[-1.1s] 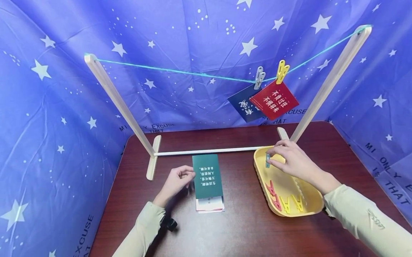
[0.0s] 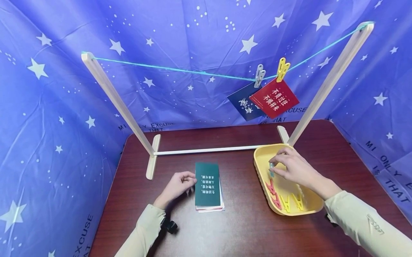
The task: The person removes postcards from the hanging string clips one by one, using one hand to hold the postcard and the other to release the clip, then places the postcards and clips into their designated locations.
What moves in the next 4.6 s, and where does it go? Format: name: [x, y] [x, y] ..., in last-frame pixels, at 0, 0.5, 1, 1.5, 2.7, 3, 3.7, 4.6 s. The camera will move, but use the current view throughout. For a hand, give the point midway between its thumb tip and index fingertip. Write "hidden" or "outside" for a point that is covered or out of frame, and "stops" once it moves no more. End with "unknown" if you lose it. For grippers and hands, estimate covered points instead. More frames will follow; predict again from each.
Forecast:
light blue clothespin: [272, 170] [273, 173] [275, 176] [277, 182] [281, 187] stops
left hand: [201, 181] [201, 184] [201, 188] [201, 187] [200, 187] [200, 187] [198, 184] [205, 168]
right hand: [276, 168] [277, 171] [279, 173] [280, 177] [281, 181] [281, 180] [281, 173] [273, 167]

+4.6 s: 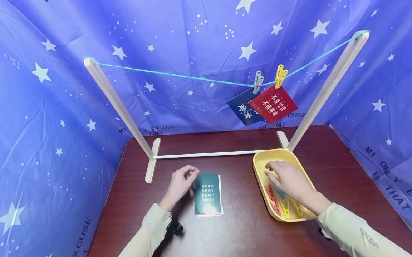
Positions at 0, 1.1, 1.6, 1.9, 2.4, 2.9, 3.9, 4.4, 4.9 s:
left hand: [204, 172] [209, 153] [215, 147] [218, 142] [225, 132] [230, 124] [238, 117] [239, 117] [242, 116]
right hand: [272, 171] [265, 159] [264, 151] [266, 144] [266, 132] [268, 119] [273, 96] [277, 73] [269, 72]

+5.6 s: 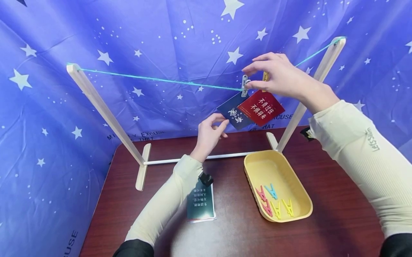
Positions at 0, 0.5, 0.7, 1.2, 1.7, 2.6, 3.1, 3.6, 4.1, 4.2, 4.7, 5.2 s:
dark blue postcard: [236, 111] [235, 114] [234, 114] [234, 113] [233, 114] [230, 114] [229, 115] [226, 116] [224, 116] [223, 117] [221, 118] [217, 121]
gray clothespin: [245, 86] [245, 87] [245, 88] [246, 88] [244, 90] [245, 82] [246, 79] [248, 79] [247, 88] [248, 90] [249, 99] [252, 109]
left hand: [234, 120] [232, 121] [232, 121] [231, 119] [230, 120] [225, 122] [222, 123] [220, 124] [218, 125] [217, 126] [215, 128] [211, 129]
right hand: [251, 78] [252, 80] [252, 82] [256, 84] [255, 86] [257, 79] [258, 74] [260, 75] [260, 85] [260, 88] [263, 96] [262, 107]

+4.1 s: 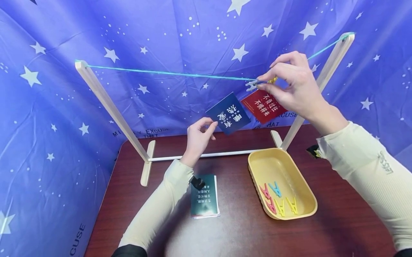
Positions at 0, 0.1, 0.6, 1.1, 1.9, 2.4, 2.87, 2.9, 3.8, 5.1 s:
dark blue postcard: [229, 114] [228, 114] [225, 116] [222, 118] [220, 122] [218, 127] [217, 132] [217, 132] [214, 139] [213, 152]
gray clothespin: [253, 85] [253, 87] [255, 96] [257, 107] [260, 114] [259, 123] [261, 128] [260, 129] [260, 136] [263, 146]
left hand: [222, 122] [222, 123] [220, 125] [216, 127] [215, 131] [212, 135] [212, 139] [212, 139] [208, 146] [207, 156]
right hand: [266, 83] [266, 85] [269, 93] [267, 104] [270, 114] [270, 123] [271, 128] [271, 128] [270, 136] [273, 146]

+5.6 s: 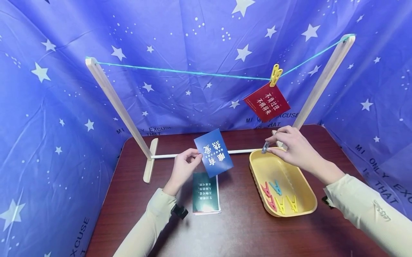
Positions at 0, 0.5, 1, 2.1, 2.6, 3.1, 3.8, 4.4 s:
dark blue postcard: [213, 153] [211, 158] [209, 165] [204, 186] [204, 190] stops
gray clothespin: [265, 147] [268, 150] [270, 154] [271, 161] [273, 163] [275, 165] [280, 170] [285, 182]
left hand: [206, 156] [204, 160] [202, 165] [199, 181] [199, 185] stops
right hand: [274, 148] [275, 151] [277, 155] [278, 160] [279, 162] [281, 164] [284, 168] [290, 179]

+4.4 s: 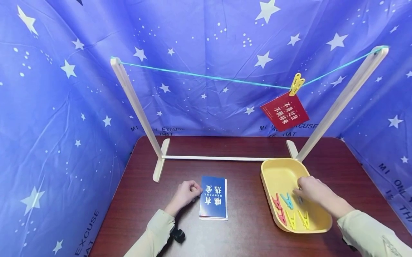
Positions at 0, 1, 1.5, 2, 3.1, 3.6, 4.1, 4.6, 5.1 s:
left hand: [206, 192] [205, 192] [205, 192] [204, 193] [220, 176] [227, 165] [232, 158] [241, 147] [251, 135]
right hand: [303, 192] [303, 196] [303, 196] [303, 194] [295, 171] [295, 146] [293, 128] [297, 109] [304, 92]

